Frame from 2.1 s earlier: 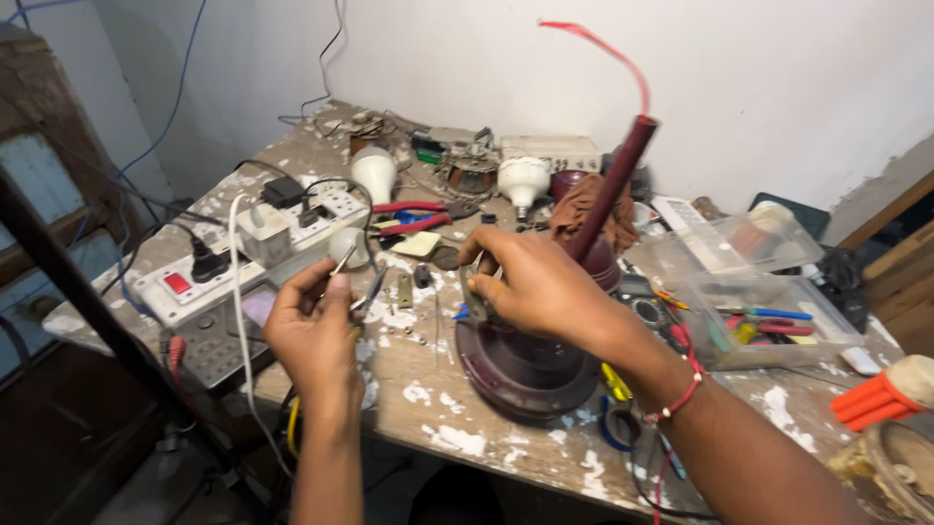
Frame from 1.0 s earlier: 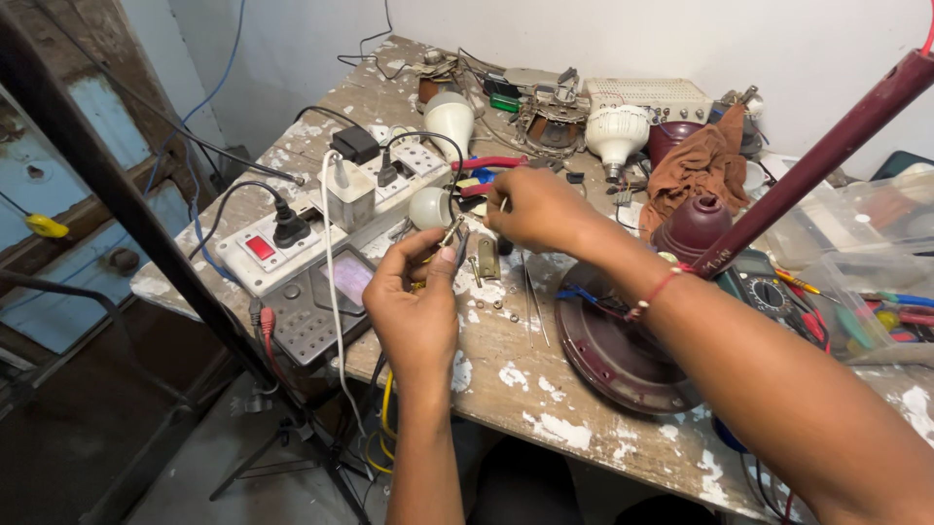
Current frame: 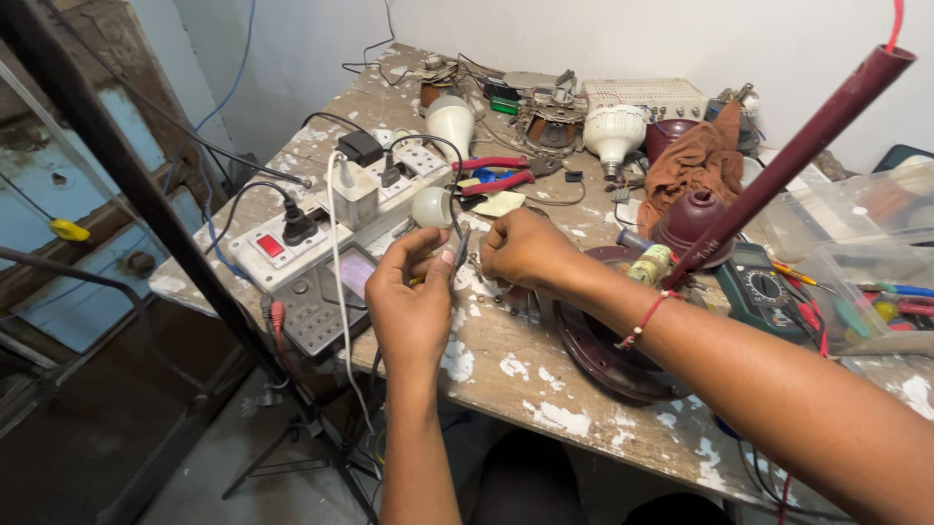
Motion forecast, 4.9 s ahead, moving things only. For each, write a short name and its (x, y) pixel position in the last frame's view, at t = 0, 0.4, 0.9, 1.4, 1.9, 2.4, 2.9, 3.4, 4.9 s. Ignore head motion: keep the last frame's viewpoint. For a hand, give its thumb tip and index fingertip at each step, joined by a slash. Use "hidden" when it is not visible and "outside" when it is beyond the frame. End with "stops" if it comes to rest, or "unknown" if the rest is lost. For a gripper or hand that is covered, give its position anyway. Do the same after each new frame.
maroon fan downrod pipe: (773, 178) (773, 178) (773, 178) (773, 178) (773, 178) (737, 175) (707, 172) (729, 190) (727, 166)
left hand: (448, 253)/(436, 230) (452, 255)/(440, 234) (445, 261)/(430, 238) (481, 259)/(467, 233) (603, 216)/(595, 187) (593, 251)/(598, 231) (594, 275)/(598, 257) (613, 278)/(614, 263) (614, 272)/(610, 263)
right hand: (482, 266)/(489, 266) (471, 273)/(487, 278) (502, 222)/(506, 215) (623, 238)/(626, 219) (708, 192)/(725, 143) (648, 206)/(641, 178) (635, 270)/(633, 263) (656, 284)/(665, 282) (650, 278)/(667, 281)

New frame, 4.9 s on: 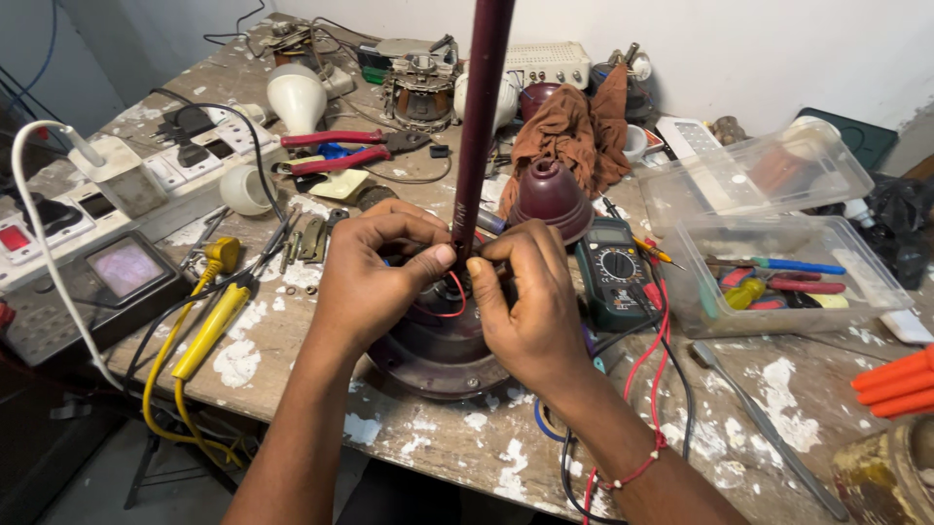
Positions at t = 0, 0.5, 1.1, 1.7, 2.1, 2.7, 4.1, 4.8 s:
maroon fan downrod pipe: (479, 117) (482, 125) (485, 157) (483, 171) (473, 200) (472, 142) stops
right hand: (472, 261)/(491, 263) (472, 262)/(494, 259) (472, 273)/(493, 273) (489, 263)/(498, 259) (482, 256)/(492, 256) (481, 254)/(494, 244) (488, 268)/(499, 249) (482, 263)/(490, 257)

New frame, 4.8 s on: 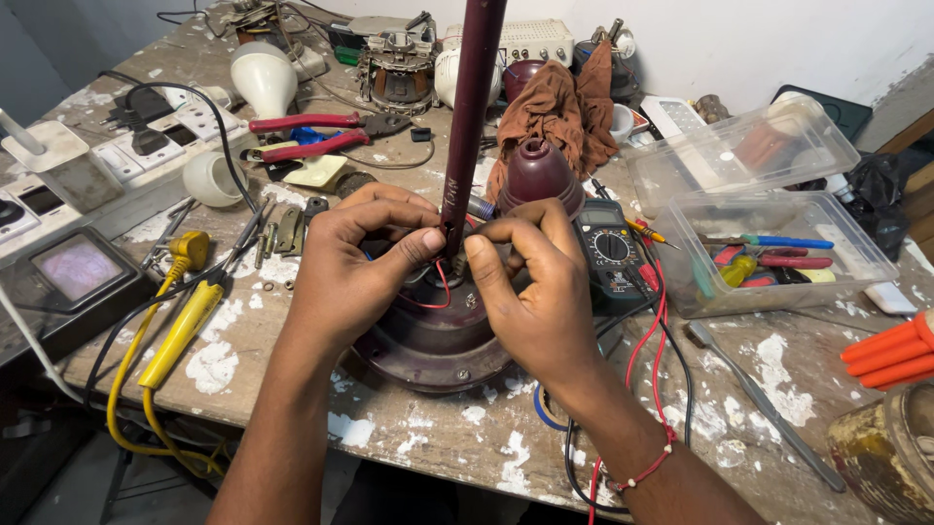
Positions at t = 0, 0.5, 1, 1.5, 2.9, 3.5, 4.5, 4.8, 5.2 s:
maroon fan downrod pipe: (470, 109) (470, 112) (461, 116) (457, 111) (466, 111) (463, 110) (462, 109) (458, 106) (447, 107)

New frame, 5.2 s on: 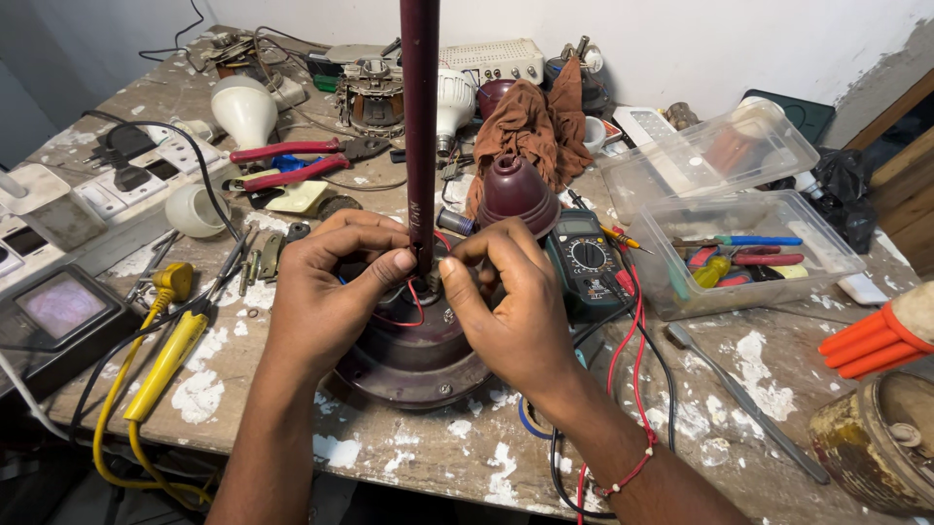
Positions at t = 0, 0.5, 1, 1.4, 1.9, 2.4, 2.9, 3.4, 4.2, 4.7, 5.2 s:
maroon fan downrod pipe: (420, 131) (423, 130) (424, 129) (421, 127) (412, 124) (413, 127) (418, 127) (404, 121) (386, 127) (437, 121) (437, 113)
left hand: (411, 262)/(412, 243) (410, 263)/(412, 241) (412, 264)/(413, 243) (412, 263)/(412, 242) (408, 259)/(409, 241) (407, 260)/(408, 241) (411, 260)/(411, 242) (404, 258)/(405, 240) (396, 253)/(395, 236) (395, 253)/(383, 217) (208, 290)/(190, 262)
right hand: (446, 264)/(459, 261) (447, 262)/(461, 265) (452, 276)/(461, 254) (449, 269)/(460, 259) (448, 272)/(459, 248) (449, 272)/(453, 253) (449, 265)/(460, 254) (444, 273)/(455, 249) (443, 272)/(455, 254) (441, 269)/(453, 251) (409, 288)/(408, 268)

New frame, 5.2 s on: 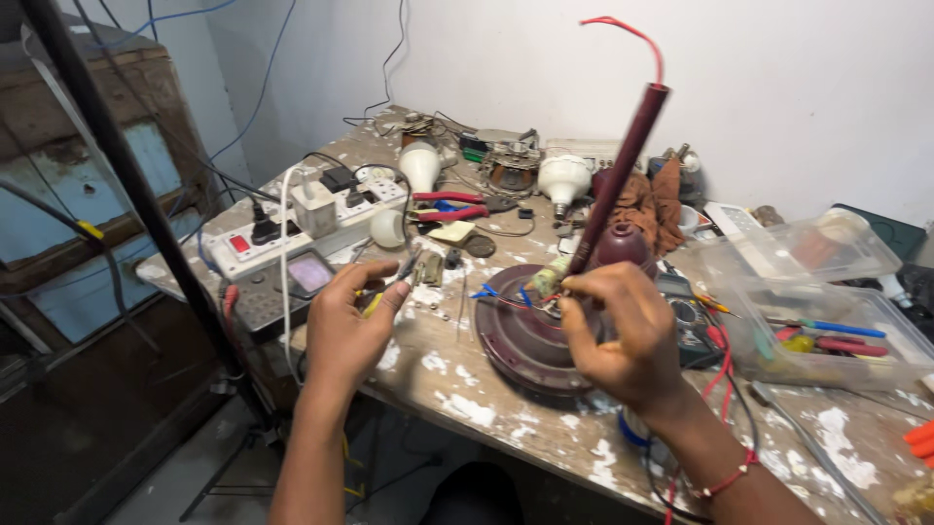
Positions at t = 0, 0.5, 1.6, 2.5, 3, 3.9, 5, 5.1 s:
maroon fan downrod pipe: (614, 184) (614, 184) (614, 184) (589, 208) (585, 207) (614, 193) stops
left hand: (405, 286)/(396, 265) (398, 296)/(386, 270) (489, 306)/(484, 281) (547, 292)/(547, 280) (545, 292)/(547, 277) (439, 274)/(432, 241) (378, 277)/(361, 251) (378, 278)/(363, 252)
right hand: (562, 303)/(569, 287) (438, 325)/(431, 313) (637, 284)/(635, 267) (570, 300)/(580, 298) (586, 303)/(592, 297) (584, 315)/(589, 305) (428, 314)/(418, 305) (436, 313)/(424, 298)

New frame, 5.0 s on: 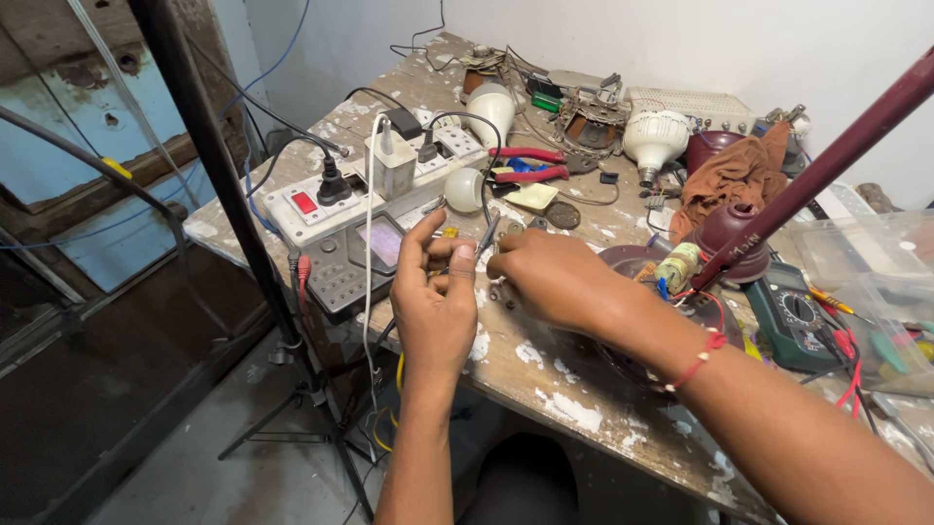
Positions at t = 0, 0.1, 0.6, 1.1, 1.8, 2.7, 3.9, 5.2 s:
maroon fan downrod pipe: (810, 178) (810, 178) (810, 178) (810, 178) (813, 194) (806, 207) (783, 173) (794, 145)
left hand: (467, 246)/(444, 213) (467, 248)/(446, 215) (544, 265)/(526, 228) (656, 252)/(664, 238) (657, 285)/(666, 265) (651, 272)/(655, 262) (640, 261)/(643, 254) (631, 250)/(628, 250)
right hand: (511, 287)/(500, 276) (527, 289)/(512, 271) (777, 290)/(787, 267) (724, 279)/(731, 262) (713, 295)/(720, 292) (704, 294)/(716, 286) (678, 296)/(702, 277) (688, 261)/(722, 214)

